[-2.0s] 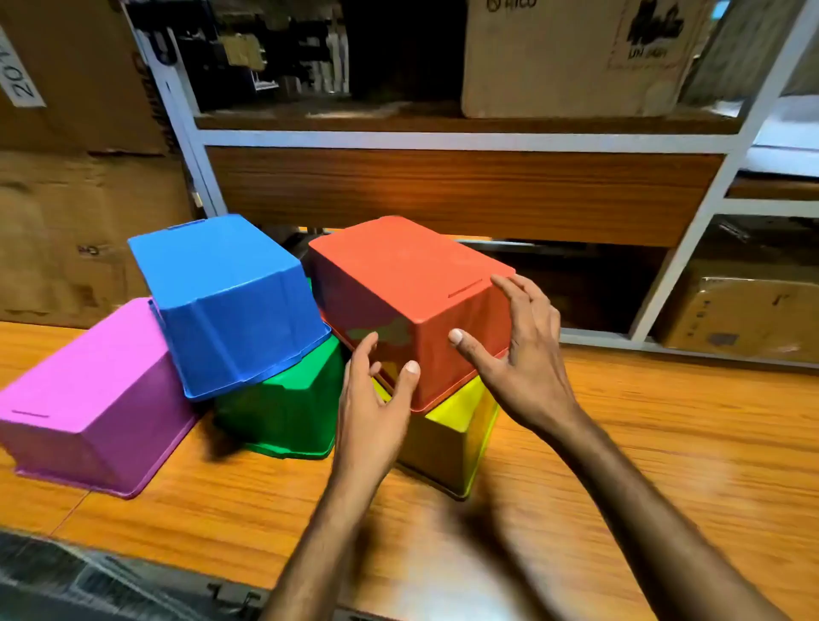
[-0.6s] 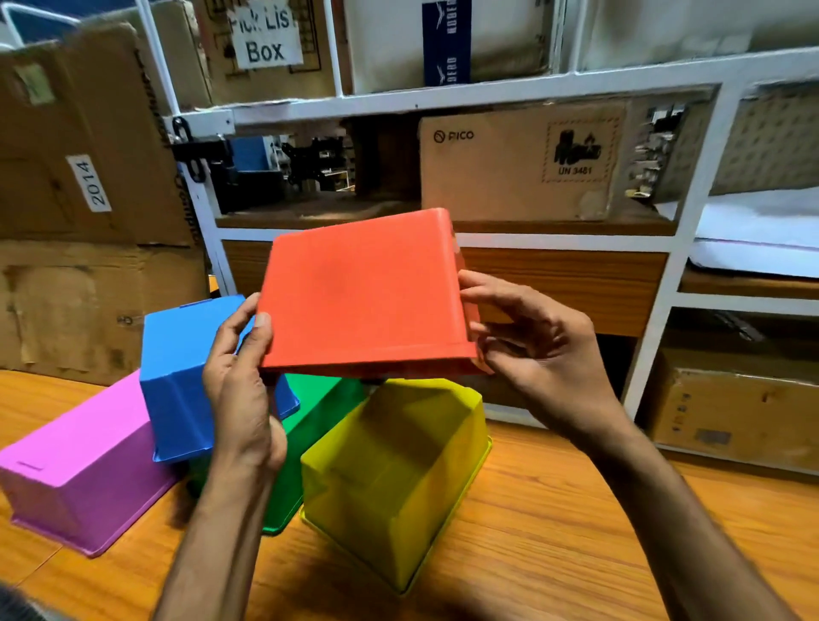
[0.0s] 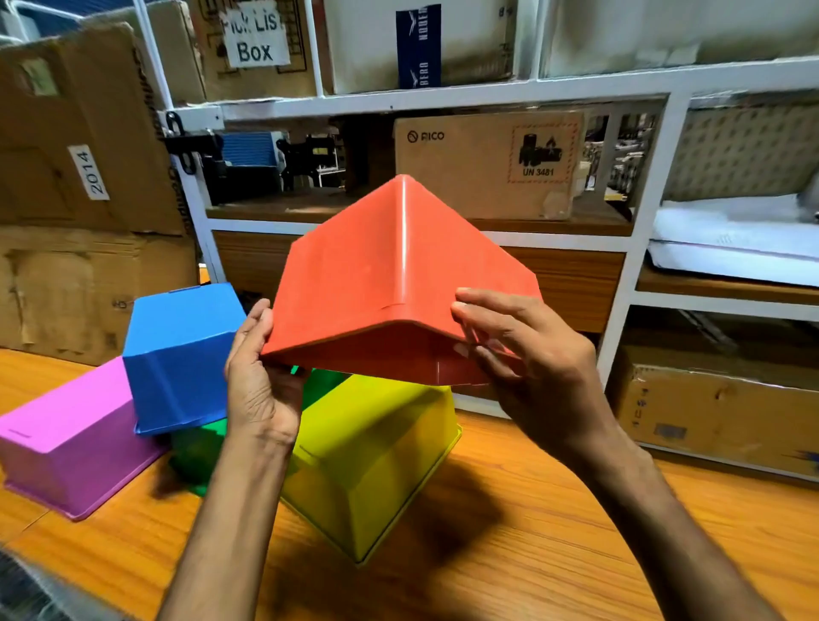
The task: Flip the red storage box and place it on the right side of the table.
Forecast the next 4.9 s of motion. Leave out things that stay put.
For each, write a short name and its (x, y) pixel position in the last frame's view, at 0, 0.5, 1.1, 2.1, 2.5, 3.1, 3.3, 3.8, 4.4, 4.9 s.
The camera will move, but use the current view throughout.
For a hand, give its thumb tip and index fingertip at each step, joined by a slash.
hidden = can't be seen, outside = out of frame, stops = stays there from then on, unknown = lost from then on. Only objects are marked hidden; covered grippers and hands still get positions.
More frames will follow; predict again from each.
red storage box: (399, 284) (492, 396) (522, 538) hidden hidden hidden outside outside outside outside
left hand: (276, 315)/(277, 305) (420, 406)/(398, 360) (432, 476)/(428, 427) unknown
right hand: (472, 340)/(463, 290) (621, 340)/(638, 297) outside/(665, 577) unknown

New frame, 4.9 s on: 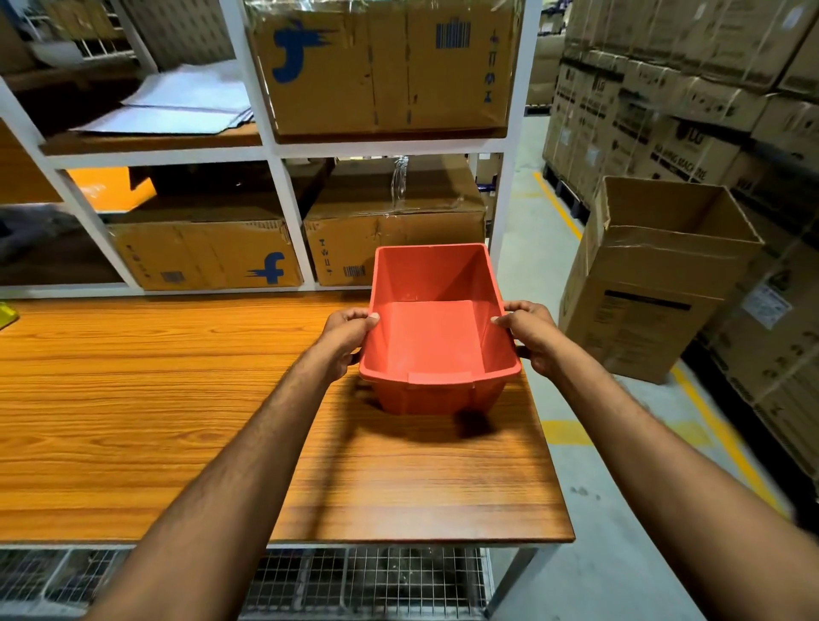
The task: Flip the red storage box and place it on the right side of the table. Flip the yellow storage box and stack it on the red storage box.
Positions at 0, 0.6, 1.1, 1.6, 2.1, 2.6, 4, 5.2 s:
red storage box: (438, 329) (437, 329) (445, 319) (453, 303) stops
yellow storage box: (6, 315) (6, 315) (6, 315) (6, 315) (6, 315) (6, 315) (6, 315) (38, 333)
left hand: (375, 315)/(379, 314) (378, 312)/(382, 312) (391, 305)/(392, 302) (379, 309)/(372, 308) (382, 454)/(373, 436) outside outside outside
right hand: (496, 321)/(494, 308) (501, 322)/(497, 309) (509, 312)/(506, 301) (535, 328)/(539, 324) (481, 454)/(484, 442) outside/(246, 619) outside outside

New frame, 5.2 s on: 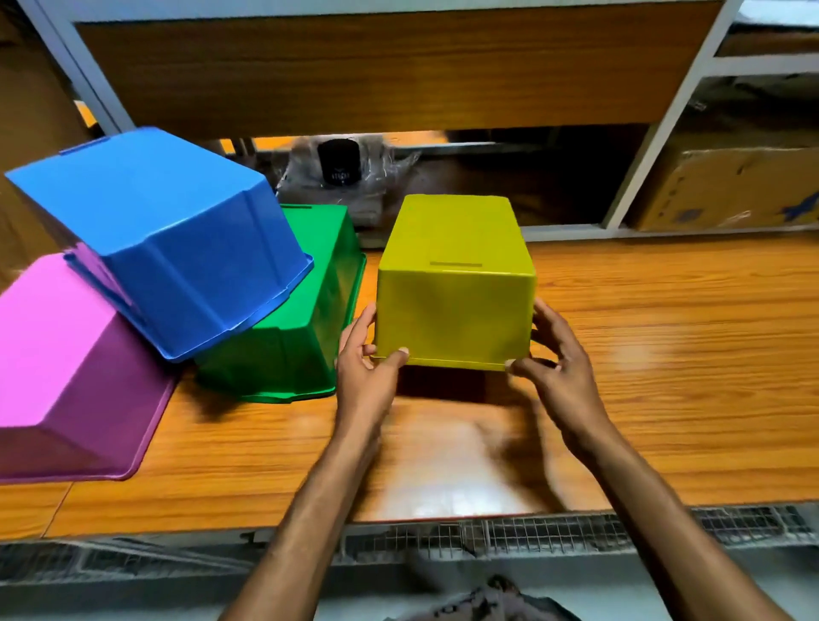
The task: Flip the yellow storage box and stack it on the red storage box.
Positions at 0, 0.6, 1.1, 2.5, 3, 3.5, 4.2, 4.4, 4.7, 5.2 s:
yellow storage box: (456, 282) (504, 211) (499, 294) (510, 334) (527, 374) (644, 437) outside outside outside outside
left hand: (405, 348)/(376, 292) (446, 265)/(414, 208) (430, 198)/(397, 152) (444, 338)/(438, 313) (460, 367)/(452, 304) (565, 419)/(579, 359) outside outside outside outside
right hand: (513, 360)/(535, 294) (581, 264)/(613, 201) (638, 195)/(648, 158) (622, 363)/(643, 267) (659, 405)/(674, 324) (803, 528)/outside outside outside outside outside

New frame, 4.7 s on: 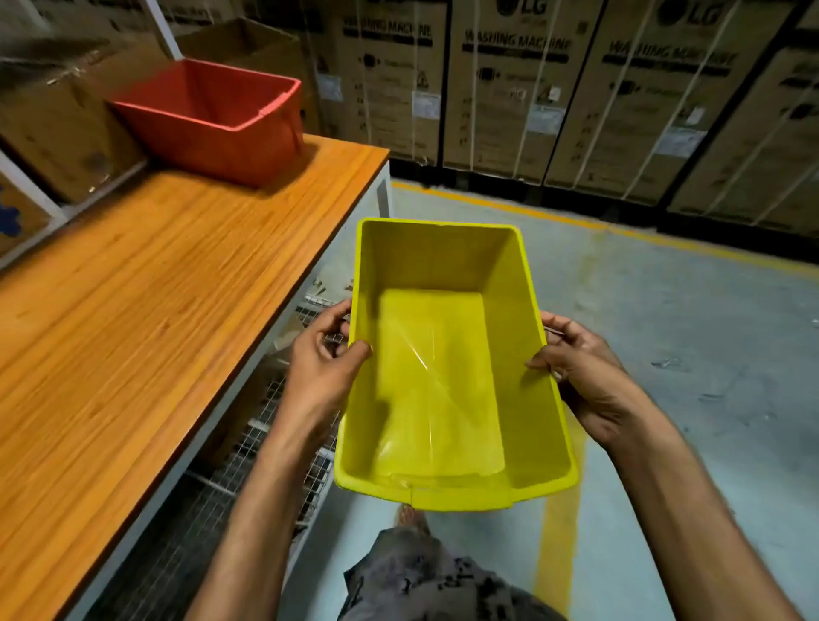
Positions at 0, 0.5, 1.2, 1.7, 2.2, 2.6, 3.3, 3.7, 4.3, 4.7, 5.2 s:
yellow storage box: (448, 364) (436, 153) (407, 61) (389, 7) outside outside outside outside (196, 4) (218, 48) (222, 71)
left hand: (366, 348)/(360, 301) (359, 162)/(340, 108) (356, 75)/(334, 23) outside outside outside outside outside outside (160, 44)/(160, 40) (173, 79)/(164, 83)
right hand: (531, 368)/(524, 322) (506, 162)/(513, 111) (449, 47)/(439, 8) outside outside outside outside outside outside (238, 25)/(226, 18) (243, 45)/(237, 39)

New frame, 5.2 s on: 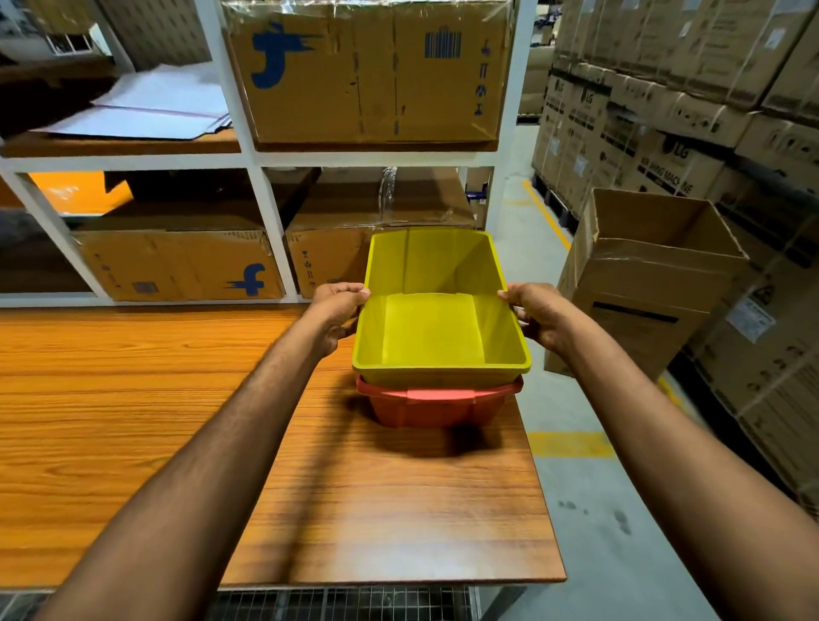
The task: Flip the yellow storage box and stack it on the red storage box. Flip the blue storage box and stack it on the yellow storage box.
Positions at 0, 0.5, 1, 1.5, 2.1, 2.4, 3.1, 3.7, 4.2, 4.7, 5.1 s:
left hand: (370, 294)/(370, 288) (354, 295)/(349, 280) (364, 323)/(361, 308) (308, 420)/(293, 383) outside outside outside outside outside outside outside
right hand: (499, 297)/(495, 290) (517, 290)/(519, 271) (504, 320)/(505, 312) (393, 419)/(390, 394) outside outside outside outside outside outside outside

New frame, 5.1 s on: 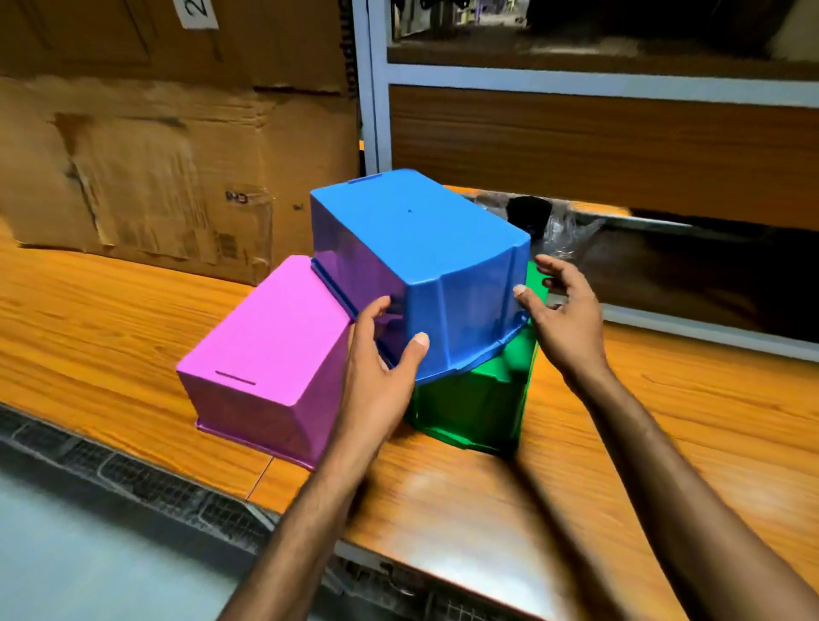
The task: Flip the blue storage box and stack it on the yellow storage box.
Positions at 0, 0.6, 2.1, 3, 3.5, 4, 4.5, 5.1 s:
blue storage box: (422, 269) (447, 209) (468, 257) (443, 198) (545, 265) (636, 353) (771, 585) outside
left hand: (424, 338)/(386, 299) (403, 274)/(349, 206) (364, 219)/(356, 197) (362, 254)/(350, 230) (436, 214)/(443, 203) (582, 301)/(570, 271) (690, 569)/(681, 471) outside
right hand: (514, 292)/(534, 258) (513, 256)/(548, 180) (579, 203)/(600, 142) (551, 255)/(565, 133) (691, 280)/(697, 200) outside/(815, 321) outside unknown

